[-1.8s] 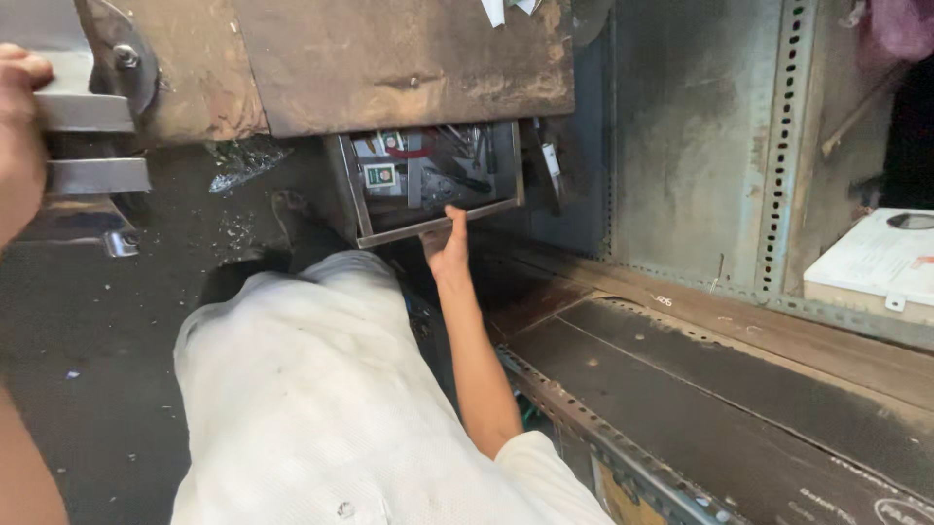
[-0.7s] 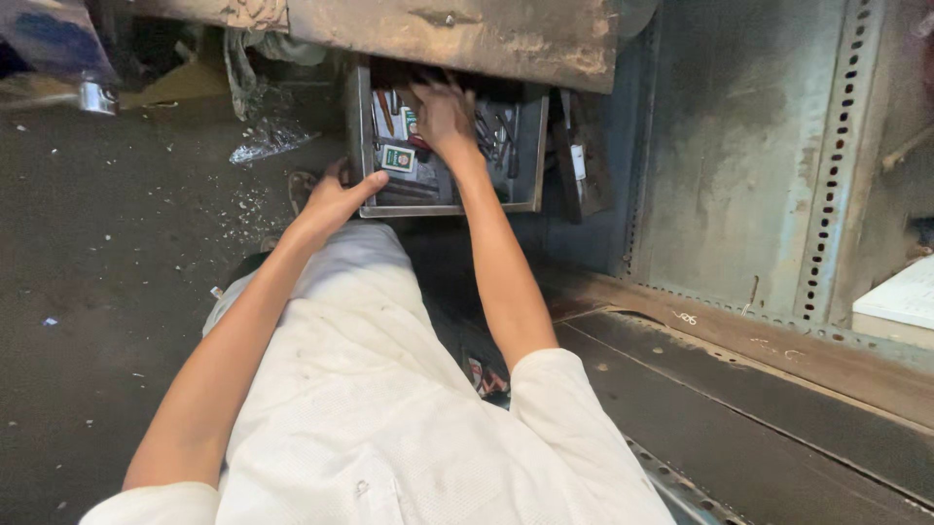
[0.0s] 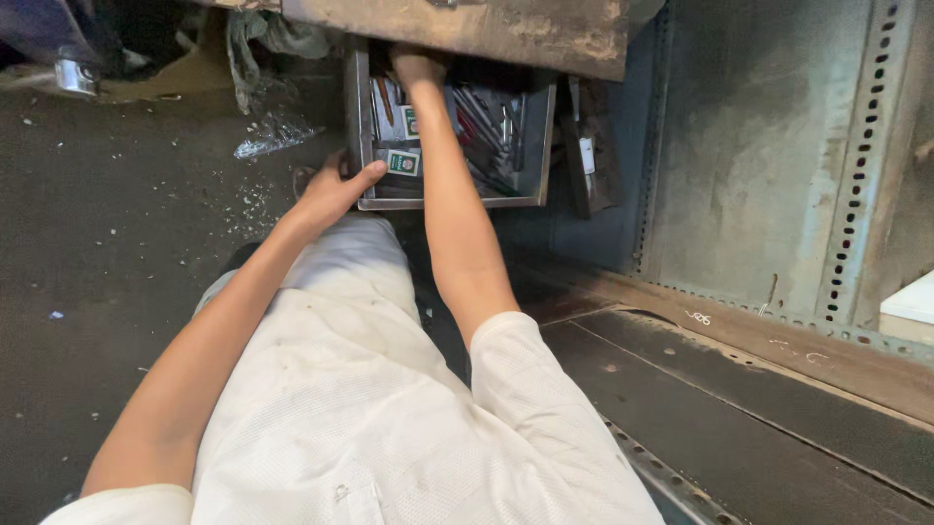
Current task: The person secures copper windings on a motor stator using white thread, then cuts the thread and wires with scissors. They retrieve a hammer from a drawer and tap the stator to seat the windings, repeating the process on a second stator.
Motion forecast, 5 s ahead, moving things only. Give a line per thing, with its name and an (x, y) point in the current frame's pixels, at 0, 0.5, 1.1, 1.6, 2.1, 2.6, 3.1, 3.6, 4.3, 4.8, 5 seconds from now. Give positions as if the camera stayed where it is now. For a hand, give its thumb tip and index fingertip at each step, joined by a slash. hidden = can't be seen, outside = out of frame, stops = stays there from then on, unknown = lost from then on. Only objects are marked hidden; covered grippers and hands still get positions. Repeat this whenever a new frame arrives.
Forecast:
metal tool drawer: (452, 134) (447, 130) (445, 132) (442, 120) (441, 92) hidden hidden hidden hidden hidden hidden
metal-handled hammer: hidden hidden hidden (536, 101) outside outside outside outside outside hidden outside
left hand: (406, 145)/(370, 126) (402, 144)/(367, 125) (388, 146)/(350, 114) (388, 128)/(347, 114) (358, 144)/(357, 143) outside outside unknown
right hand: (379, 4)/outside outside outside (521, 57)/(545, 64) outside outside outside outside outside unknown

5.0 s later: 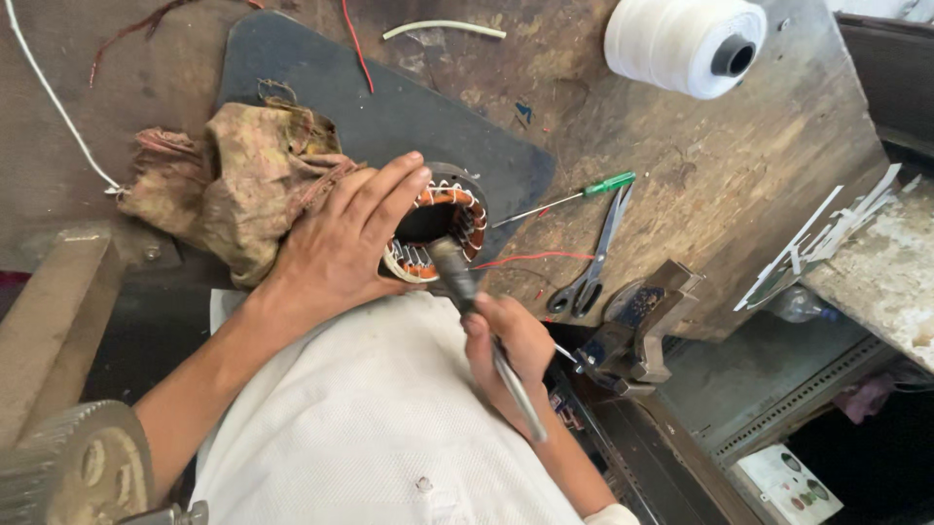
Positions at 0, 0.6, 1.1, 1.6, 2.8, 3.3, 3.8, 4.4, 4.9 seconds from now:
metal-handled hammer: (482, 328) (561, 323) (496, 324) (476, 338) (440, 317) (526, 200) (630, 200) (500, 320) (461, 292)
copper-wound motor stator: (432, 223) (443, 234) (440, 227) (435, 223) (448, 228) (452, 227) (560, 211) stops
left hand: (418, 290)/(419, 176) (456, 289)/(465, 160) (422, 298)/(418, 164) (434, 281)/(413, 167) (406, 289)/(386, 195) unknown
right hand: (461, 312)/(466, 301) (577, 320)/(576, 310) (496, 314)/(504, 301) (462, 306)/(471, 302) (446, 311)/(460, 299) (470, 206)/(509, 201) (605, 205)/(618, 192) (497, 331)/(496, 305) (470, 300)/(463, 281)

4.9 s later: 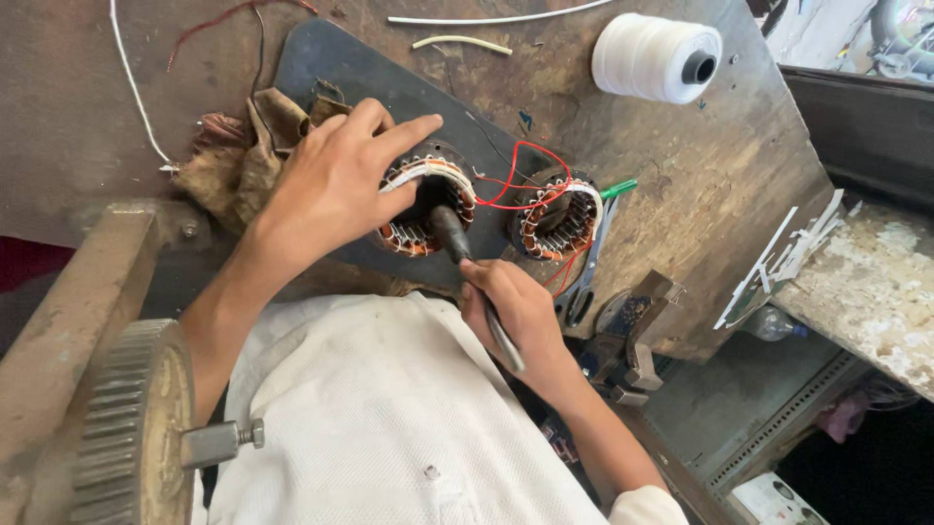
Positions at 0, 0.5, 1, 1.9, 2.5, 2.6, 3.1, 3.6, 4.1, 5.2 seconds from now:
metal-handled hammer: (474, 281) (469, 329) (459, 323) (534, 321) (476, 307) (468, 307) (561, 315) (462, 304) (485, 313) (602, 317)
copper-wound motor stator: (423, 201) (414, 223) (419, 216) (425, 221) (435, 216) (441, 223) (435, 223) (423, 217) (421, 217) (454, 236)
left hand: (412, 186)/(428, 119) (383, 231)/(356, 178) (389, 239)/(355, 200) (410, 206)/(413, 135) (409, 212)/(419, 147) (416, 215)/(415, 137) (454, 192)/(467, 188) (410, 201)/(413, 152) (394, 214)/(372, 154) (450, 240)/(484, 248)
right hand: (482, 290)/(476, 270) (464, 326)/(463, 307) (460, 331)/(465, 309) (539, 330)/(532, 312) (481, 317)/(486, 306) (467, 306)/(469, 300) (582, 327)/(580, 311) (459, 305)/(462, 295) (481, 317)/(491, 306) (619, 324)/(615, 308)

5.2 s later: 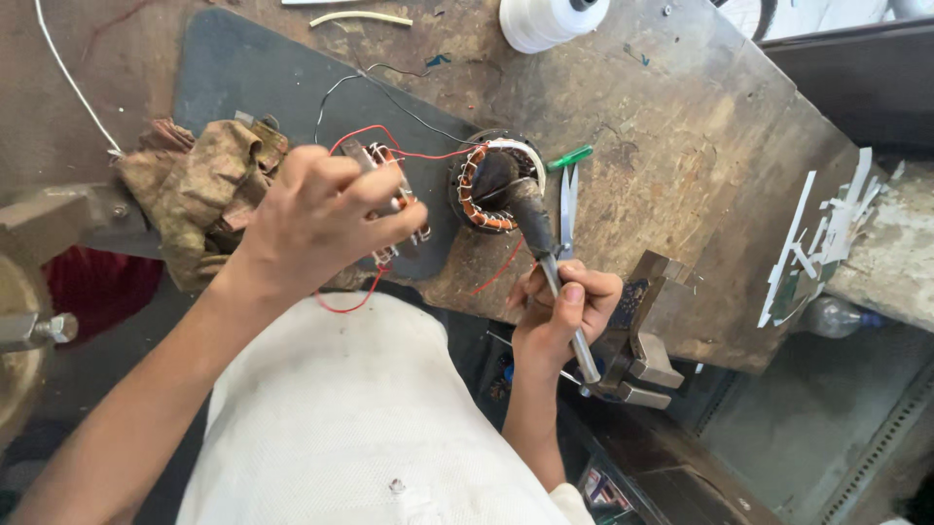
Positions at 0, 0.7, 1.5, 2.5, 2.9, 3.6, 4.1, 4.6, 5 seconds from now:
metal-handled hammer: (555, 277) (484, 255) (407, 256) (430, 265) (432, 278) (506, 256) (480, 276) (385, 258) (486, 247)
copper-wound motor stator: (376, 201) (313, 218) (357, 195) (367, 203) (348, 188) (351, 190) (342, 172) (355, 177) (358, 181)
left hand: (377, 209)/(406, 208) (235, 220)/(246, 169) (358, 173)/(359, 129) (392, 183)/(386, 157) (334, 175)/(317, 132) (343, 174)/(344, 117) (325, 155)/(334, 117) (331, 169)/(323, 113) (366, 144)/(378, 97)
right hand: (571, 278)/(571, 267) (501, 259)/(499, 253) (419, 262)/(426, 254) (432, 264)/(438, 256) (426, 299)/(436, 286) (513, 249)/(517, 251) (497, 278)/(501, 274) (400, 263)/(408, 261) (480, 256)/(489, 251)

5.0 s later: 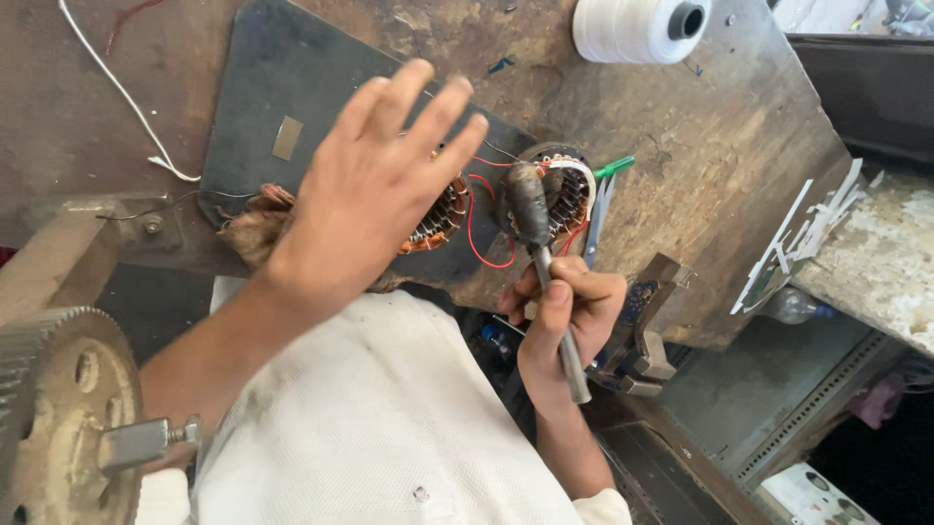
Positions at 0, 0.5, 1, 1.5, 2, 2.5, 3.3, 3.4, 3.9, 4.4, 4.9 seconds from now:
metal-handled hammer: (547, 277) (441, 294) (425, 295) (535, 298) (624, 299) (612, 287) (576, 307) (554, 297) (497, 266) (513, 271) (454, 298)
copper-wound motor stator: (552, 194) (552, 194) (552, 194) (552, 194) (552, 194) (552, 194) (409, 197) (422, 203) (439, 207) (441, 201) (439, 211)
copper-wound motor stator: (423, 204) (407, 196) (412, 199) (422, 198) outside outside (431, 1) stops
left hand: (432, 163)/(454, 117) (394, 180)/(394, 129) (402, 179)/(402, 125) (395, 184)/(393, 123) outside unknown
right hand: (544, 289)/(548, 279) (469, 308)/(475, 297) (435, 306)/(439, 300) (553, 313)/(548, 303) (637, 301)/(631, 290) (621, 289)/(614, 274) (591, 318)/(589, 291) (565, 306)/(561, 285) (510, 279)/(507, 265) (513, 274)/(522, 276) (472, 309)/(476, 293)

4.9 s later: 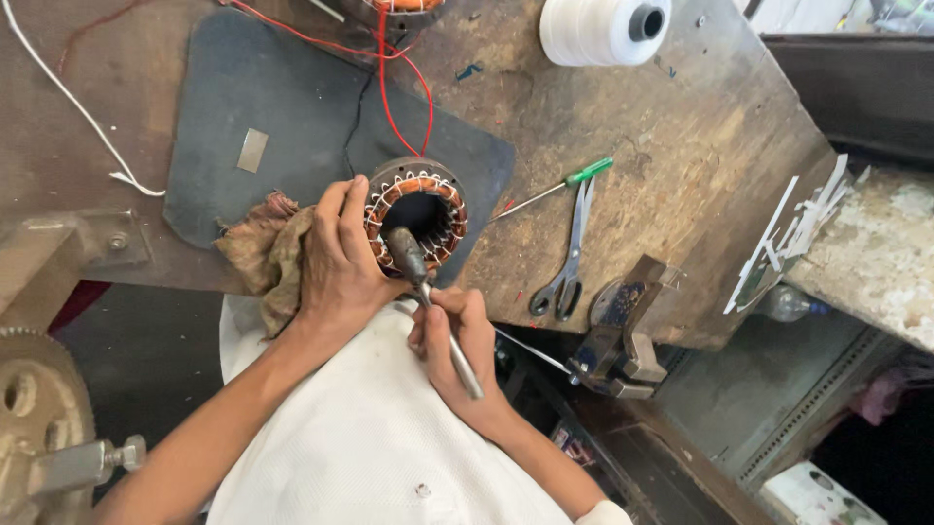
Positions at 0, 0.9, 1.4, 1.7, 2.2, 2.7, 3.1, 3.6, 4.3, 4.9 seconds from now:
metal-handled hammer: (430, 306) (573, 311) (577, 291) (527, 289) (497, 270) (506, 314) (428, 315) (431, 291) (409, 293) (642, 414)
copper-wound motor stator: (414, 219) (410, 219) (397, 187) (401, 184) (400, 193) (411, 203) (408, 203) (418, 204) (416, 222) (421, 231)
left hand: (426, 270)/(355, 180) (441, 180)/(452, 170) (434, 256)/(426, 214) (431, 245)/(429, 228) (390, 267)/(350, 131) (412, 266)/(367, 147) (415, 263)/(368, 152) (414, 252)/(378, 157) (371, 283)/(366, 189) (389, 280)/(418, 264)
right hand: (449, 317)/(452, 301) (595, 321)/(589, 309) (586, 303)/(589, 287) (538, 299)/(541, 285) (515, 270)/(513, 260) (483, 313)/(490, 292) (422, 309)/(425, 301) (412, 287)/(419, 279) (411, 288)/(415, 279) (655, 435)/(651, 411)

